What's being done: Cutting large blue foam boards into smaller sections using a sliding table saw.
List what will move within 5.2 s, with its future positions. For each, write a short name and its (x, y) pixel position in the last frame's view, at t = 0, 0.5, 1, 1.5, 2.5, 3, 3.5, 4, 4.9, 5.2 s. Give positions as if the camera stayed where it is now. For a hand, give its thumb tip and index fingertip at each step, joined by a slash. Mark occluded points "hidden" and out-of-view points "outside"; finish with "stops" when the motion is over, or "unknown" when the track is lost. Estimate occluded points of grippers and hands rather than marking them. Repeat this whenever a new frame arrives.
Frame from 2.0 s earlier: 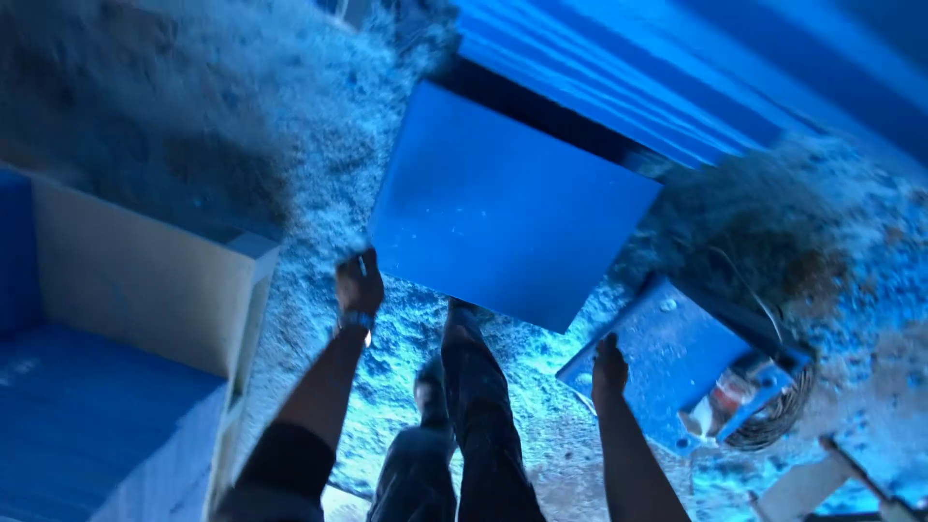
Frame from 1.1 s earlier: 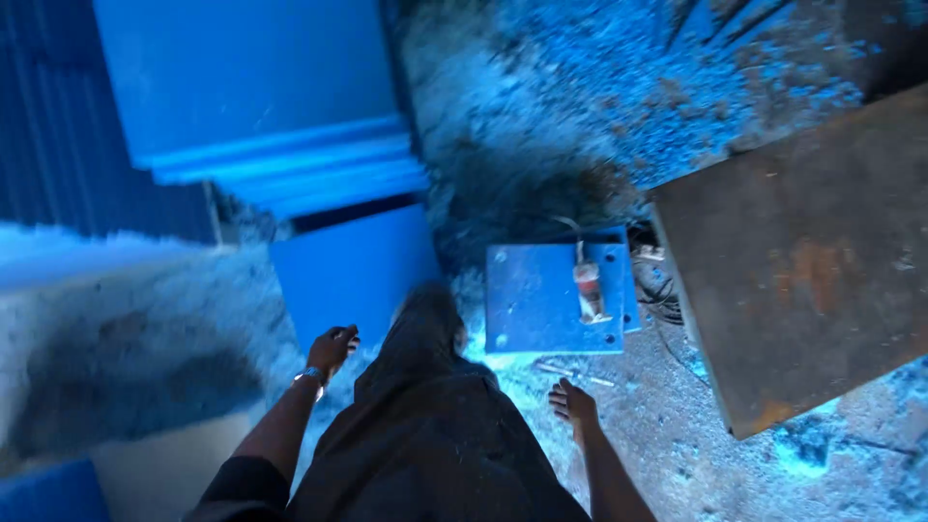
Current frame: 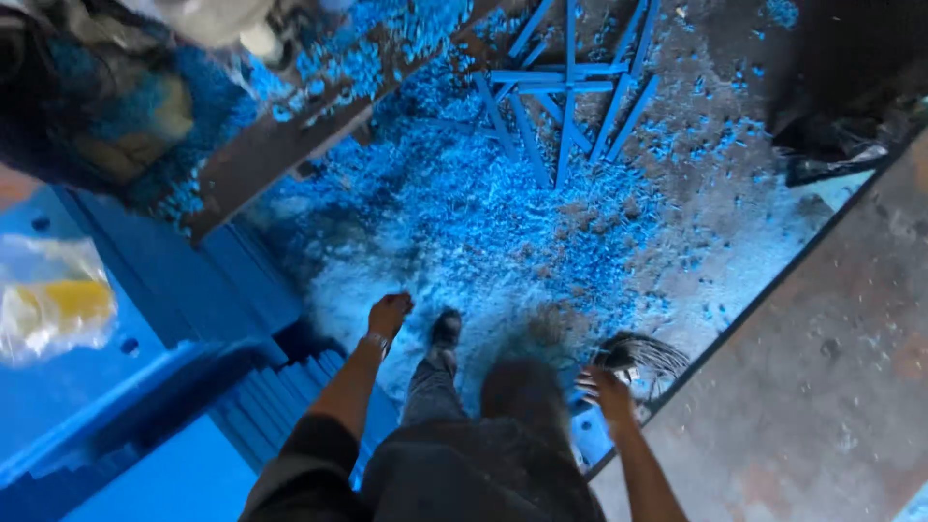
left hand: (408, 296)/(410, 304) (487, 228)/(484, 244) (565, 148)/(560, 166) (602, 47)/(597, 64) outside outside outside outside outside outside
right hand: (594, 370)/(584, 369) (672, 286)/(664, 291) (794, 109)/(778, 124) (820, 61)/(801, 81) outside outside outside outside outside outside

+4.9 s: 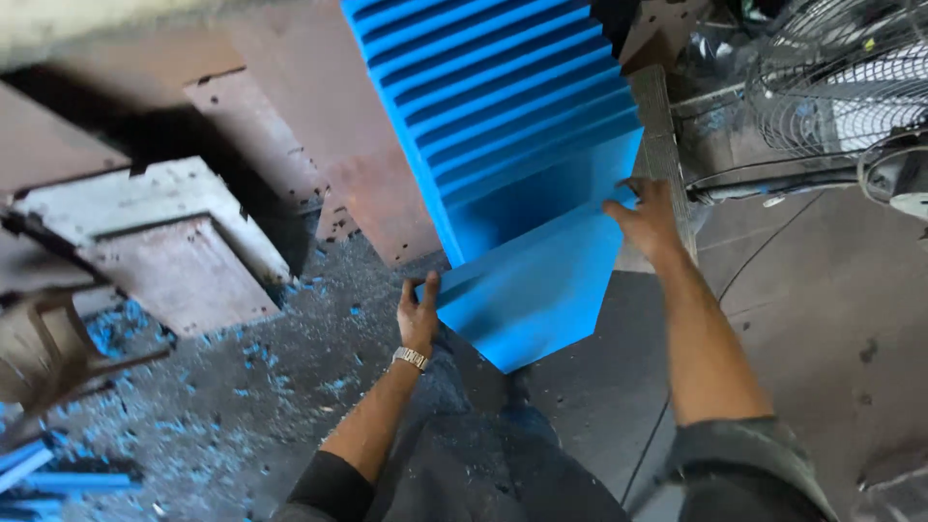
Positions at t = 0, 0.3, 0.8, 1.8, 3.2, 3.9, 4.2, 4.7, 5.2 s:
large blue foam board: (534, 283) (565, 328) (562, 459) outside outside outside outside outside outside
left hand: (435, 276)/(428, 286) (446, 379)/(452, 378) outside outside outside outside outside outside outside
right hand: (604, 209)/(624, 187) (660, 303)/(684, 274) (622, 433)/(633, 434) (402, 457)/(428, 446) outside outside outside outside outside

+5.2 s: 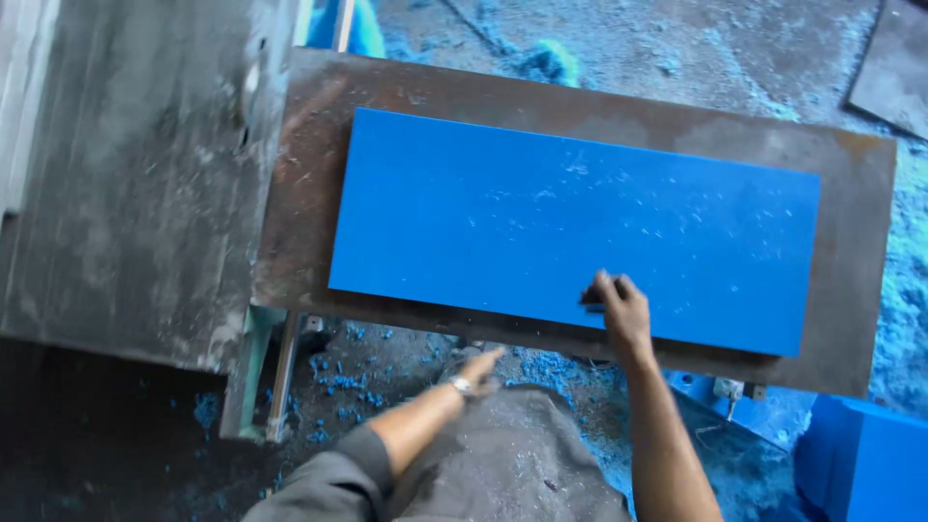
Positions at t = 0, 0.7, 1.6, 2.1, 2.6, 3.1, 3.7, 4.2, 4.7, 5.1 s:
large blue foam board: (573, 232) outside outside outside outside outside outside outside outside (247, 170)
rusty metal sliding saw table: (573, 220) (629, 139) (204, 58) stops
left hand: (499, 341)/(495, 354) (510, 197)/(503, 204) (867, 115)/(851, 119) (891, 44)/(879, 53) outside outside outside (360, 51)/(363, 59) (339, 179)/(355, 185) (444, 168)/(478, 176)
right hand: (607, 276)/(596, 289) (742, 477)/(728, 484) (892, 335)/(872, 344) unknown

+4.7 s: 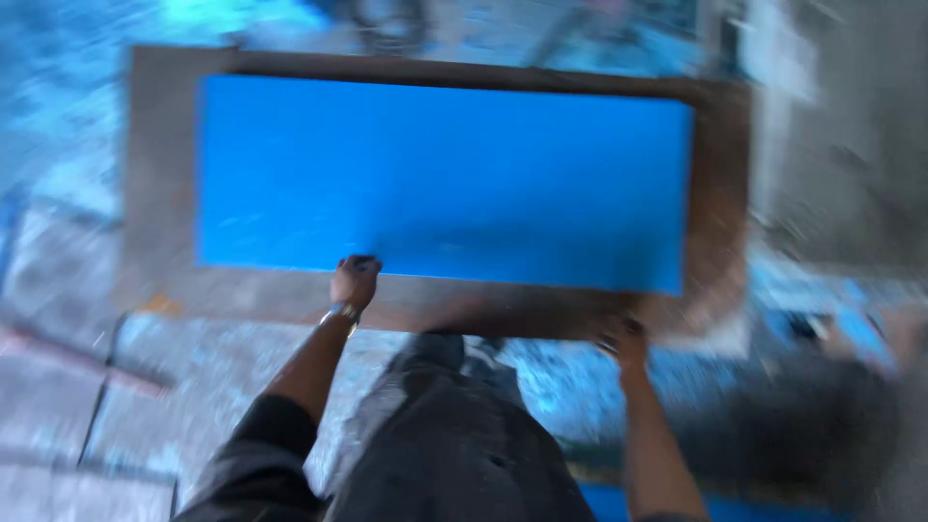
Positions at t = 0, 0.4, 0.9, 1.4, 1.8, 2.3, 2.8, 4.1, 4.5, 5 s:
large blue foam board: (442, 183) (480, 267) (399, 329) (447, 310) (419, 306) (416, 292) (413, 306) (460, 298) (457, 301) (470, 299)
left hand: (378, 262)/(368, 259) (261, 280)/(227, 275) (177, 310)/(151, 321) (190, 303)/(158, 307) (168, 299)/(142, 301) (299, 352)/(269, 318) (206, 333)/(183, 317) (212, 280)/(183, 285) (212, 288)/(181, 286) (291, 408)/(271, 335)
right hand: (622, 318)/(614, 311) (675, 353)/(707, 344) (636, 435)/(691, 438) (658, 408)/(701, 441) (648, 409)/(687, 433) (679, 243)/(677, 242) (649, 455)/(652, 459) (672, 400)/(676, 413) (674, 403)/(687, 428) (530, 437)/(561, 378)

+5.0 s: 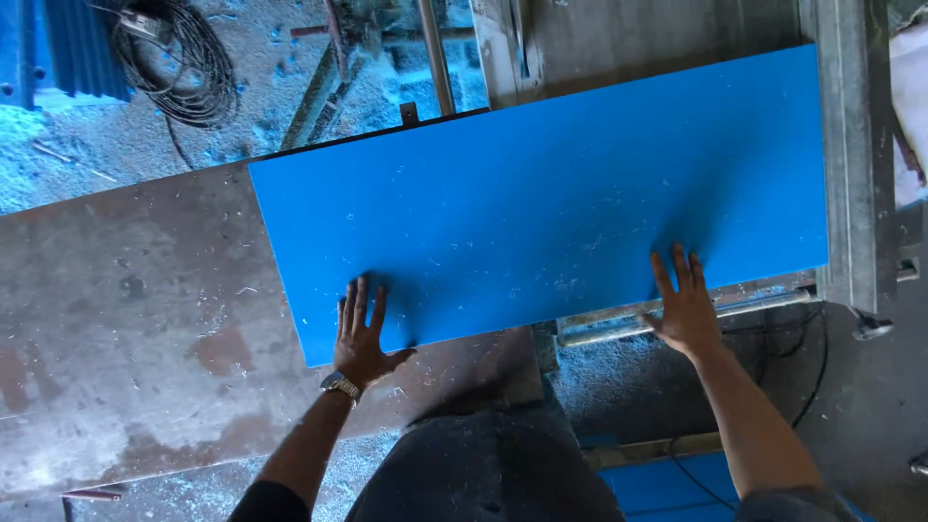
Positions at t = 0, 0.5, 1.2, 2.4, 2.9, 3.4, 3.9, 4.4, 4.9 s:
large blue foam board: (551, 200) (522, 209) (546, 205) (545, 206) (545, 205) (539, 202) (530, 205) (547, 205) (549, 204)
rusty metal sliding saw table: (246, 312) (308, 298) (273, 312) (277, 314) (276, 315) (307, 303) (336, 299) (302, 307) (290, 313)
right hand: (638, 316)/(658, 252) (639, 306)/(668, 242) (639, 300)/(670, 245) stops

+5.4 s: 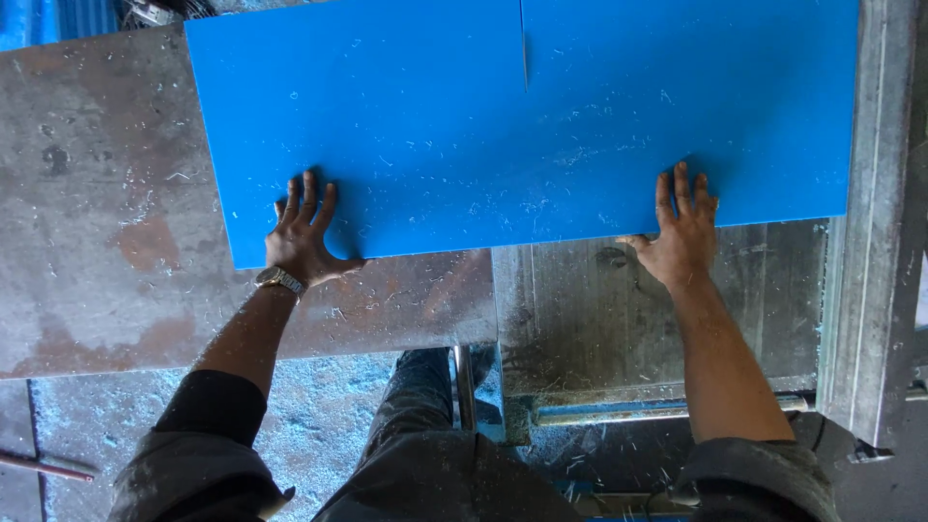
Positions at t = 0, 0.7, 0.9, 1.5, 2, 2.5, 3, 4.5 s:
large blue foam board: (522, 113) (506, 128) (507, 128) (524, 139) (529, 160) (527, 169) (353, 141) (296, 86)
cut blue foam section: hidden hidden hidden hidden hidden hidden (680, 155) outside
rusty metal sliding saw table: (218, 191) (298, 210) (306, 209) (258, 216) (260, 235) (268, 242) (276, 208) (64, 220)
left hand: (360, 269)/(330, 186) (357, 276)/(329, 185) (359, 270)/(326, 182) (362, 271)/(327, 183) (360, 269)/(329, 183) (360, 266)/(328, 183) (333, 253)/(302, 162) (258, 153)/(261, 128)
right hand: (622, 237)/(663, 175) (617, 241)/(661, 175) (615, 238)/(660, 173) (617, 237)/(664, 172) (618, 236)/(666, 170) (618, 233)/(666, 171) (646, 202)/(670, 135) (365, 395)/(377, 392)

